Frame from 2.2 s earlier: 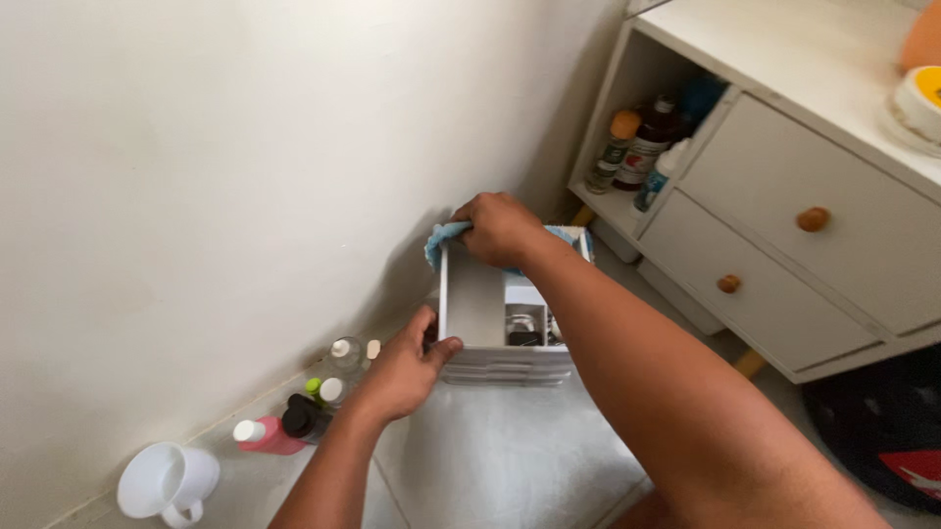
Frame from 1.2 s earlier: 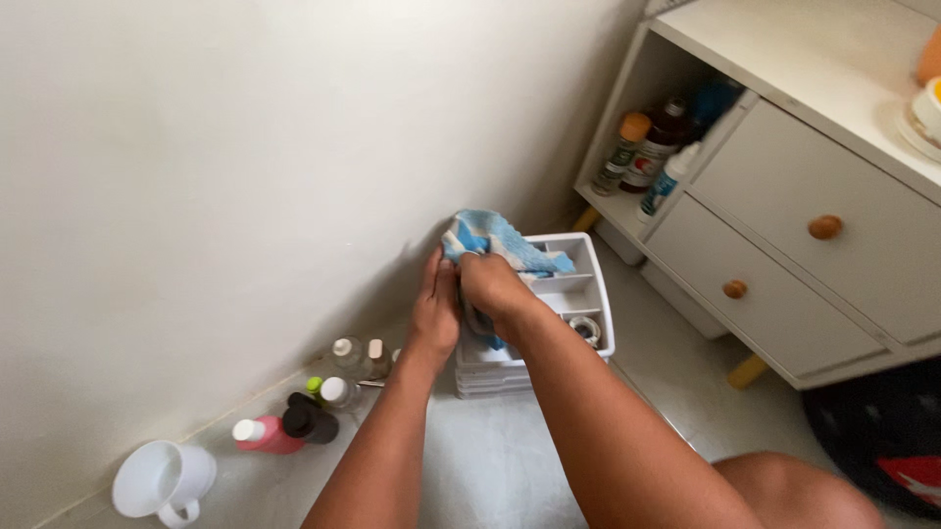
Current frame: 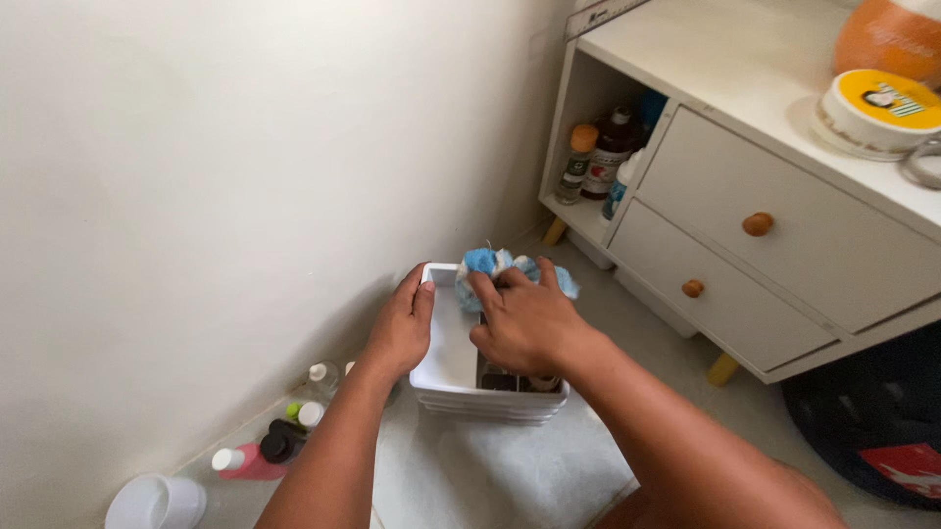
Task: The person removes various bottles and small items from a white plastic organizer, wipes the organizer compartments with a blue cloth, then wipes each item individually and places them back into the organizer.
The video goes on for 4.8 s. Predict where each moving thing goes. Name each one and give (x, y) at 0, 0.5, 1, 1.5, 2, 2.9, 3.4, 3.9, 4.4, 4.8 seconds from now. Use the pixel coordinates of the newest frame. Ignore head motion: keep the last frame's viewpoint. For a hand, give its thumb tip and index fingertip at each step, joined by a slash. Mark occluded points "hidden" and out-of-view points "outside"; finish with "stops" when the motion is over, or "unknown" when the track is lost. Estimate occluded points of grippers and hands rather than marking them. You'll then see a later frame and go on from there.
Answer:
blue and white striped cloth: (500, 272) (510, 278) (512, 261) (521, 269) (521, 273) (581, 247) (521, 271) (616, 215) (586, 254) (589, 253)
left hand: (428, 282)/(426, 264) (427, 279)/(426, 263) (425, 274)/(417, 256) (427, 277)/(421, 260) (427, 283)/(425, 269) (433, 275)/(426, 258) (481, 269)/(471, 240) (494, 273)/(487, 251) (541, 255)/(519, 214) (543, 208)/(553, 205)
right hand: (483, 329)/(481, 274) (481, 313)/(478, 282) (464, 299)/(482, 267) (477, 314)/(485, 254) (443, 300)/(480, 259) (597, 217)/(613, 203) (510, 295)/(532, 287) (635, 167)/(633, 179) (615, 198)/(579, 209) (600, 230)/(633, 156)

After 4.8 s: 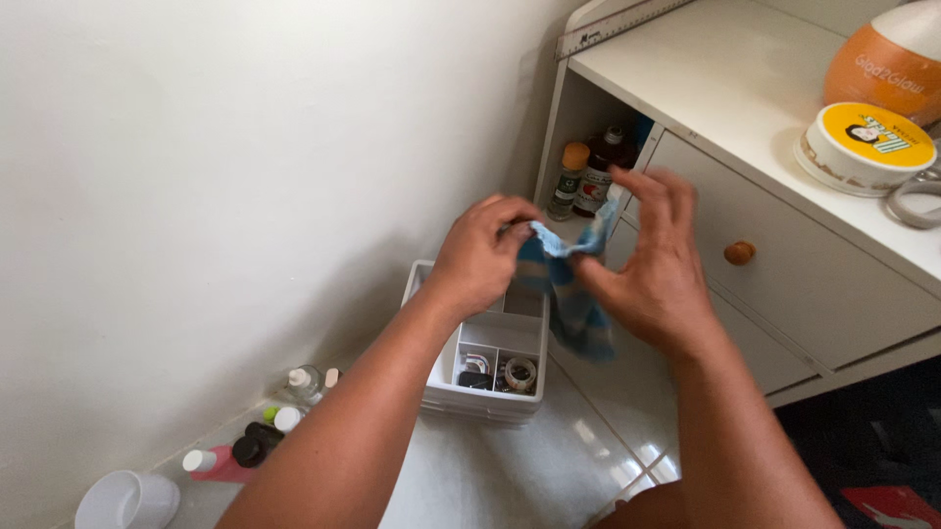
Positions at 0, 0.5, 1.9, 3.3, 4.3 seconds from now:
blue and white striped cloth: (570, 276) (531, 282) (507, 307) (516, 316) (495, 316)
left hand: (527, 228)/(538, 226) (490, 235)/(489, 220) (474, 315)/(476, 290) (470, 311)/(478, 305) (416, 302)/(420, 299)
right hand: (581, 255)/(617, 182) (510, 293)/(539, 312) (473, 324)/(520, 333) (491, 338)/(511, 331) (471, 359)/(535, 382)

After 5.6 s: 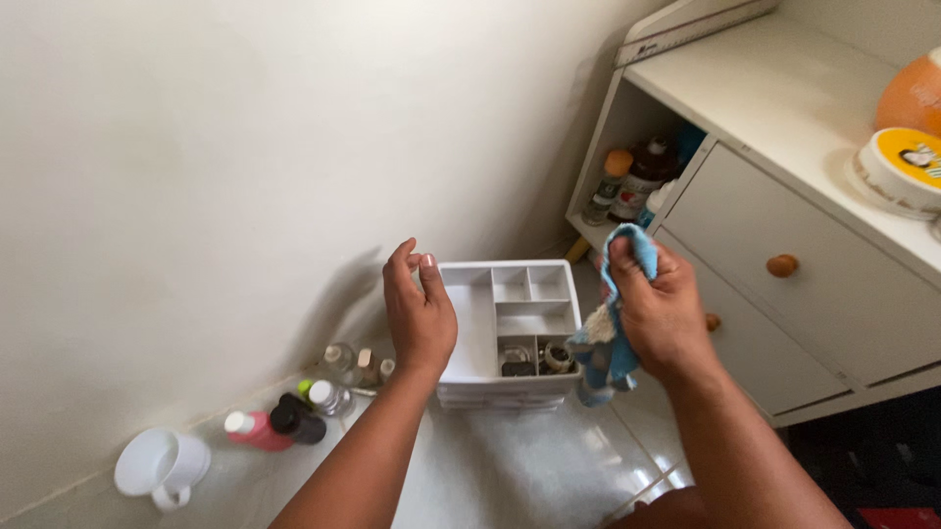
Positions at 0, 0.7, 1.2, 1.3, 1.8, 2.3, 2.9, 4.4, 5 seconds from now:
blue and white striped cloth: (610, 326) (496, 366) (423, 407) (427, 400) (451, 408) (468, 465) (443, 440) (430, 345) (437, 340)
clear glass dropper bottle: (340, 361) (340, 361) (340, 361) (340, 361) (340, 361) (340, 361) (347, 373) (412, 352) (421, 352)
left hand: (429, 257)/(412, 242) (475, 394)/(459, 408) (439, 407)/(434, 377) (444, 399)/(444, 371) (425, 414)/(423, 402) (384, 396)/(382, 404) (354, 389)/(334, 360) (425, 374)/(407, 312) (434, 372)/(404, 318)
right hand: (611, 239)/(601, 269) (507, 309)/(522, 328) (437, 445)/(439, 438) (445, 437)/(443, 421) (452, 382)/(453, 381) (460, 431)/(463, 415) (438, 392)/(433, 407) (398, 365)/(411, 343) (407, 349)/(435, 345)

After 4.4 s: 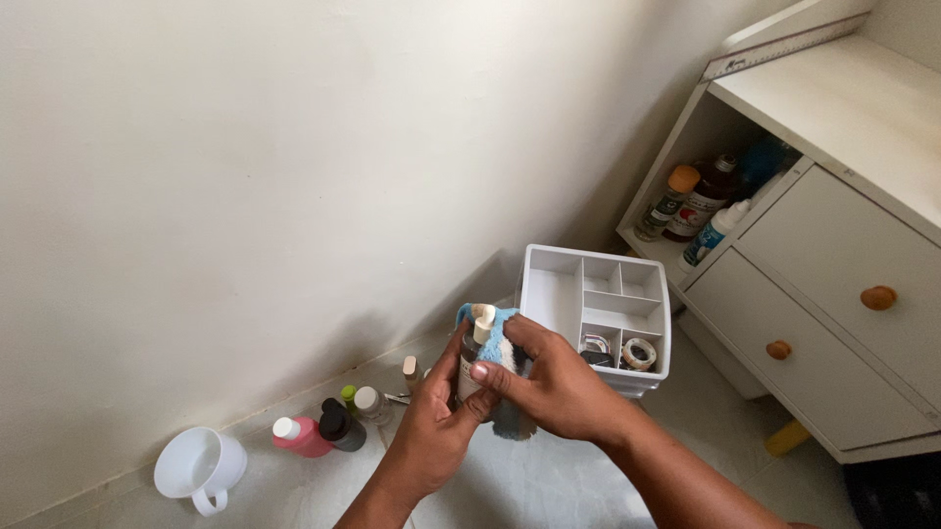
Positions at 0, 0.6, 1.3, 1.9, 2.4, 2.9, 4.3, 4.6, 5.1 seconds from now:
blue and white striped cloth: (503, 353) (508, 347) (502, 349) (518, 365) (517, 352) (527, 329) (516, 367) (514, 368) (488, 350)
clear glass dropper bottle: (476, 357) (480, 358) (492, 359) (502, 401) (502, 385) (481, 351) (478, 374) (480, 362) (471, 397)
left hand: (497, 383)/(472, 315) (499, 381)/(464, 320) (507, 407)/(466, 322) (506, 420)/(495, 334) (516, 411)/(465, 313) (503, 376)/(475, 346) (495, 392)/(463, 346) (495, 395)/(464, 345) (504, 399)/(482, 357)
right hand: (473, 372)/(478, 349) (477, 355)/(505, 353) (482, 376)/(478, 344) (482, 387)/(482, 361) (508, 334)/(493, 345) (522, 347)/(509, 341) (498, 343)/(518, 356) (492, 369)/(512, 371) (482, 378)/(482, 352)

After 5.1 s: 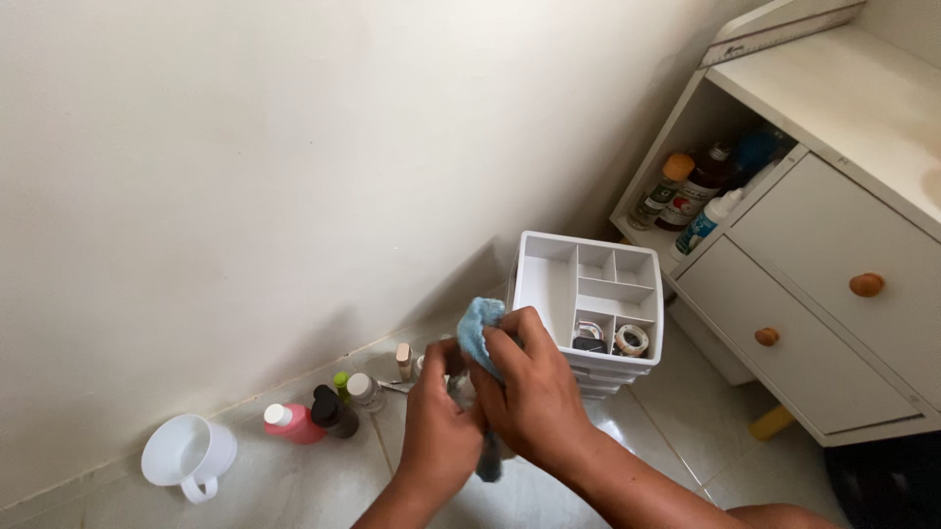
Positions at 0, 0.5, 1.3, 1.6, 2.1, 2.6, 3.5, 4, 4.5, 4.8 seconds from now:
blue and white striped cloth: (481, 338) (486, 349) (692, 277) (730, 334) (708, 330) (689, 337) (670, 331) (647, 308) (501, 406) (473, 415)
clear glass dropper bottle: (463, 385) (442, 350) (519, 280) (543, 243) (561, 241) stops
left hand: (497, 387)/(475, 345) (466, 353)/(476, 325) (565, 296)/(530, 263) (581, 257)/(545, 231) (587, 266)/(562, 220) (574, 267)/(562, 215) (577, 260)/(568, 215) (498, 228)/(478, 197) (378, 354)/(363, 337) (374, 414)/(366, 365)
right hand: (475, 366)/(475, 339) (481, 370)/(467, 335) (700, 245)/(694, 249) (737, 261)/(726, 271) (708, 269)/(709, 282) (677, 271)/(672, 282) (652, 278)/(654, 286) (624, 289)/(628, 268) (489, 376)/(484, 387) (481, 386)/(478, 373)

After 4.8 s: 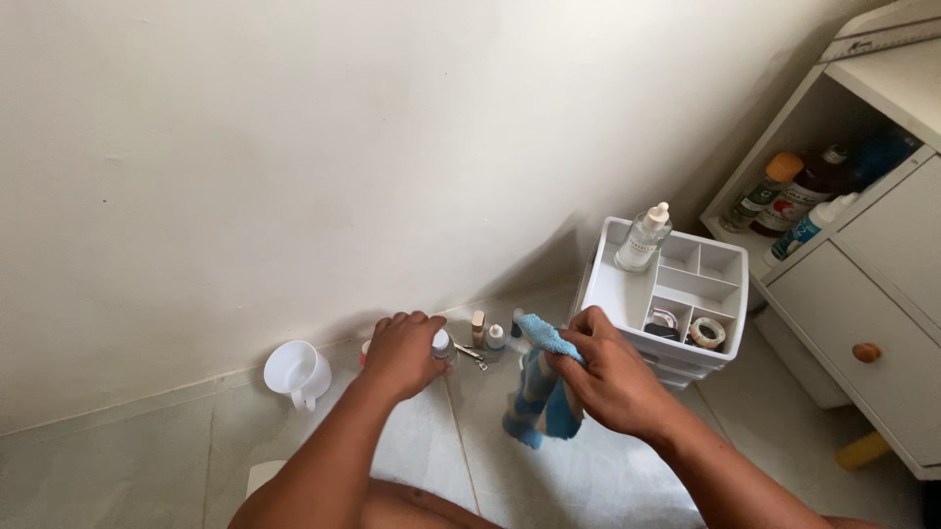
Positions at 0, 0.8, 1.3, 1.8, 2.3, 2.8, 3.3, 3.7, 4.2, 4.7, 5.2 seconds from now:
blue and white striped cloth: (541, 379) (533, 383) (608, 311) (594, 260) (674, 275) (762, 235) (771, 269) (797, 207) (865, 237) outside outside
clear bottle with white cap and handwriting: (441, 347) (528, 321) (570, 290) (627, 206) (755, 286) (757, 229) (803, 142) (858, 168) (933, 133) outside hidden
left hand: (447, 367)/(444, 324) (517, 297)/(512, 279) (583, 317)/(582, 281) (628, 285)/(615, 218) (691, 353)/(693, 266) (749, 282)/(712, 198) (692, 143)/(760, 149) (736, 165)/(822, 167) (810, 162)/(828, 171) outside unknown
right hand: (553, 353)/(550, 344) (563, 338)/(527, 328) (610, 301)/(571, 310) (685, 341)/(622, 284) (696, 277)/(681, 272) (767, 274)/(702, 285) (739, 310)/(740, 256) (762, 260)/(722, 274) (788, 269)/(819, 239) outside outside

